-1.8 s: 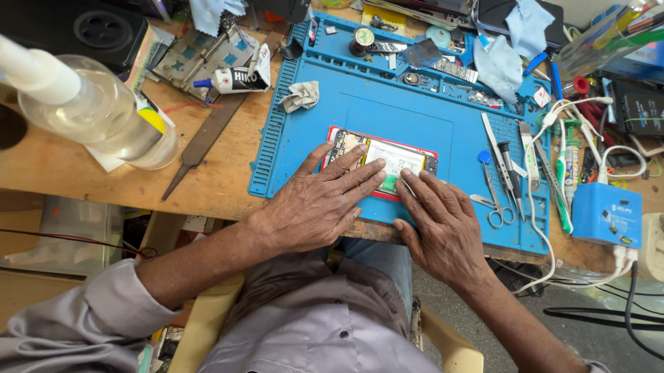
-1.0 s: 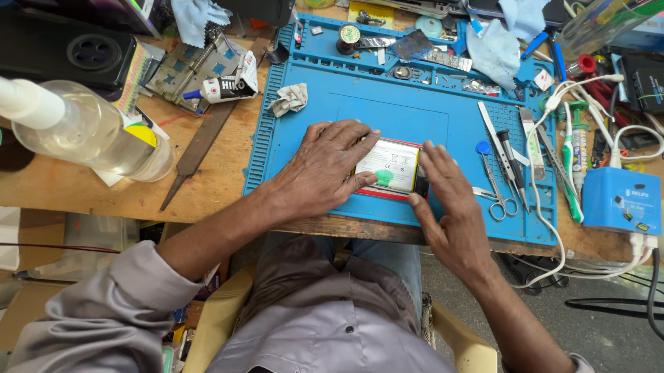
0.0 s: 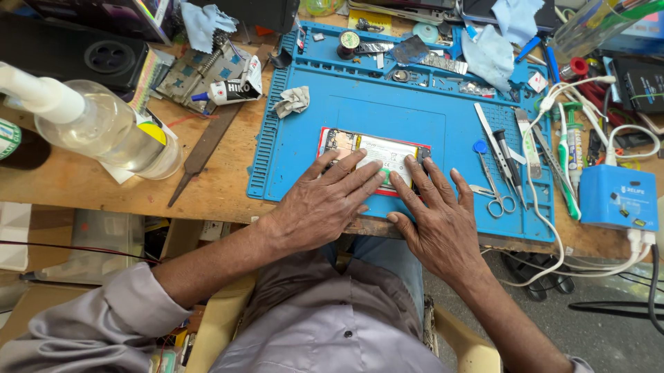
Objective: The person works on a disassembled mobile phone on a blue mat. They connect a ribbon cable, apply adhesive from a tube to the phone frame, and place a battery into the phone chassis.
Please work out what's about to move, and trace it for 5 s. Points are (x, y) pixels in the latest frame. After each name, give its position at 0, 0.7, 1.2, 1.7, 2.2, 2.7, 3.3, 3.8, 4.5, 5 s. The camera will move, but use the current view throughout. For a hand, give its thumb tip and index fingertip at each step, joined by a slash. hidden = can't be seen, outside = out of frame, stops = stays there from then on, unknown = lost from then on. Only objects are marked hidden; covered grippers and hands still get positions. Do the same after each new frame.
white and black glue tube: (236, 89) (236, 89) (236, 89) (242, 62) (395, 214) (393, 244) (482, 216) (419, 162) stops
small blue tube cap: (199, 97) (199, 97) (199, 97) hidden hidden hidden (282, 156) (212, 163) stops
left hand: (364, 204)/(379, 169) (360, 202)/(373, 159) (358, 211)/(368, 175) (258, 97)/(259, 69) (361, 228)/(376, 212) (356, 261)/(357, 247) (288, 165)/(286, 149) (325, 190)/(347, 170) (322, 185)/(347, 171) (336, 174)/(345, 155)
right hand: (389, 217)/(392, 176) (388, 207)/(394, 162) (392, 215)/(395, 180) (419, 199)/(436, 164) (406, 250)/(396, 207) (409, 248)/(395, 230) (484, 223)/(490, 216) (427, 167)/(435, 157) stops

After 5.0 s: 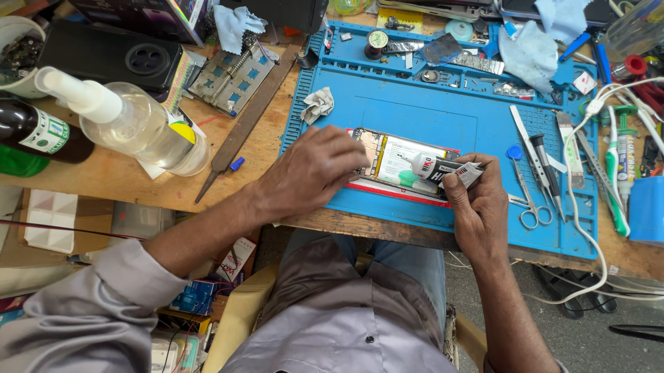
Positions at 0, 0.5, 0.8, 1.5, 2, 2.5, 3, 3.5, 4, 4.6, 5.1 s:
white and black glue tube: (443, 170) (457, 165) (460, 165) (465, 166) (466, 173) (467, 172) (444, 185) (442, 185) (503, 176) (508, 182) (493, 183)
left hand: (356, 179)/(366, 160) (363, 161)/(379, 139) (375, 173)/(391, 140) (371, 174)/(400, 134) (378, 194)/(392, 179) (395, 203)/(397, 192) (374, 220)/(396, 195) (372, 221)/(395, 195) (389, 215)/(404, 178) (402, 222)/(412, 179) (408, 199)/(415, 183)
right hand: (449, 176)/(458, 166) (467, 167)/(468, 157) (469, 166)/(469, 157) (475, 164)/(475, 155) (473, 173)/(475, 159) (470, 172)/(473, 162) (447, 181)/(456, 170) (444, 181)/(454, 170) (505, 171)/(508, 164) (513, 180)/(515, 170) (499, 179)/(499, 171)

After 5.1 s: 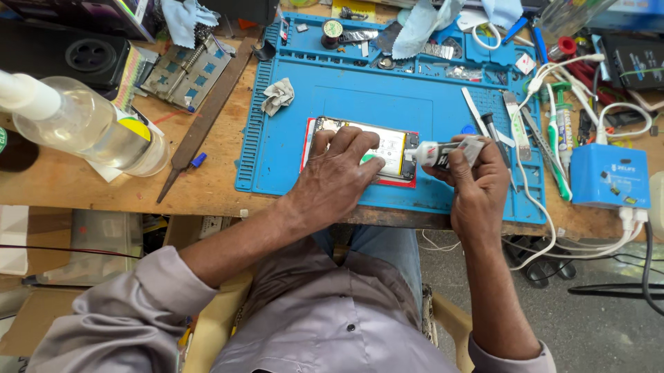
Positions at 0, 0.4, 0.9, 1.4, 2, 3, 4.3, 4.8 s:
white and black glue tube: (446, 154) (424, 166) (417, 168) (419, 168) (427, 170) (394, 159) (390, 161) (474, 170)
left hand: (372, 177)/(378, 161) (361, 189)/(375, 171) (358, 192)/(373, 172) (357, 192)/(372, 172) (358, 190)/(374, 171) (332, 184)/(347, 166) (334, 186)/(346, 167) (353, 196)/(357, 163)
right hand: (453, 151)/(453, 144) (428, 167)/(434, 154) (417, 170)/(425, 159) (419, 169)/(427, 159) (428, 172)/(435, 162) (397, 162)/(405, 148) (389, 163)/(397, 152) (489, 175)/(488, 168)

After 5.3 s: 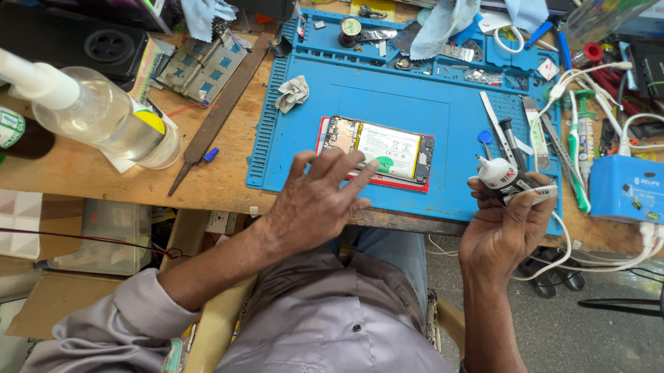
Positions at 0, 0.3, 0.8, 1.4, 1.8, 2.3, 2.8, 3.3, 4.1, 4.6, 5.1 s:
white and black glue tube: (511, 181) (509, 182) (507, 184) (512, 183) (507, 182) (437, 157) (430, 158) (425, 151) (474, 163) (483, 168) (398, 203)
left hand: (367, 207)/(370, 163) (388, 221)/(390, 170) (400, 221)/(406, 166) (379, 220)/(373, 167) (382, 214)/(379, 165) (373, 174)/(378, 163) (373, 174)/(375, 163) (373, 175)/(375, 166) (362, 191)/(382, 170) (367, 194)/(387, 171) (394, 218)/(397, 180)
right hand: (530, 197)/(524, 180) (529, 197)/(523, 179) (526, 198)/(522, 180) (535, 197)/(528, 177) (525, 195)/(522, 176) (439, 155)/(441, 147) (430, 154)/(433, 148) (423, 150)/(427, 143) (482, 159)/(481, 152) (491, 166)/(494, 158) (409, 207)/(417, 186)

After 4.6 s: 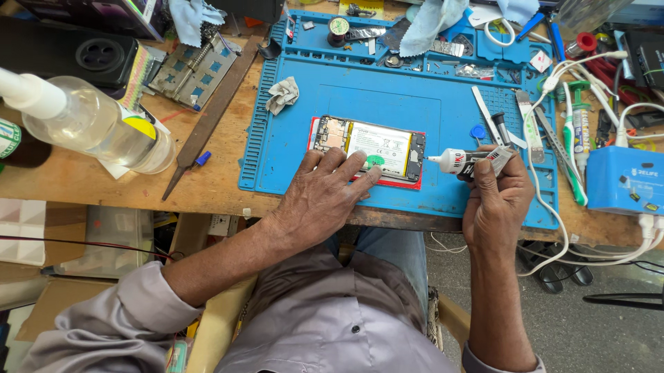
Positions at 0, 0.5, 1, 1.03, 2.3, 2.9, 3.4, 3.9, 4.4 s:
white and black glue tube: (473, 163) (386, 200) (168, 210) (164, 212) (208, 163) outside (265, 20) (293, 72) (321, 49)
crumpled grey-white tissue: (282, 94) (282, 94) (282, 94) (282, 94) (282, 94) (286, 33) outside (326, 37) (356, 40)
left hand: (357, 192)/(376, 169) (380, 216)/(383, 177) (165, 203)/(188, 188) (155, 208)/(181, 191) (197, 152)/(222, 135) outside (269, 0)/(300, 15) (291, 27)/(323, 73) (335, 75)/(321, 34)
right hand: (481, 160)/(483, 152) (399, 204)/(407, 183) (244, 129)/(236, 120) (231, 137)/(222, 129) (429, 22)/(431, 15) (299, 33)/(291, 27) outside (365, 54)/(329, 29) (359, 51)/(369, 59)

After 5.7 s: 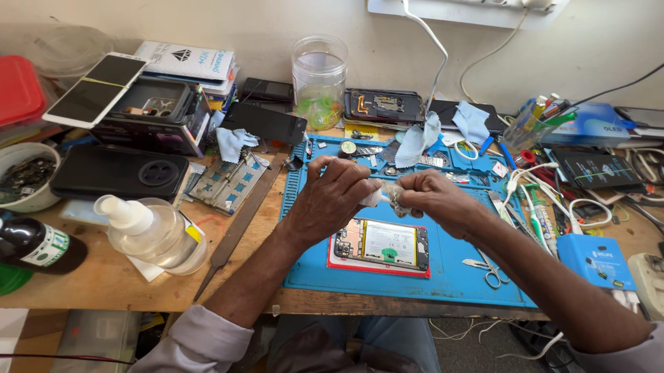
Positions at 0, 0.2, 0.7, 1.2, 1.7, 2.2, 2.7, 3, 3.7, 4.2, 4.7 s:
white and black glue tube: (368, 195) (363, 191) (361, 190) (307, 142) (322, 153) (338, 165) (339, 167) (339, 165) (339, 164) (347, 184) (342, 200)
small blue tube cap: (331, 206) (331, 206) (331, 206) (331, 206) (346, 173) (365, 131) (365, 132) (365, 131) (365, 139) (361, 174) (356, 190)
crumpled grey-white tissue: (397, 198) (406, 191) (386, 168) (376, 186) (375, 189) (375, 189) (375, 189) (375, 189) (375, 189) (375, 189) hidden
left hand: (373, 203)/(377, 182) (377, 205)/(373, 178) (368, 182)/(371, 194) (298, 125)/(321, 123) (315, 140)/(338, 142) (332, 154)/(352, 153) (335, 156)/(354, 155) (335, 155)/(355, 155) (342, 161)/(353, 157) (351, 171)/(364, 157) (354, 182)/(363, 172)
right hand: (396, 201)/(391, 208) (410, 197)/(406, 205) (393, 174)/(390, 161) (391, 192)/(369, 185) (361, 161)/(358, 142) (369, 134)/(365, 122) (368, 135)/(365, 126) (368, 134)/(366, 125) (366, 143)/(366, 128) (369, 175)/(365, 167) (363, 192)/(363, 188)

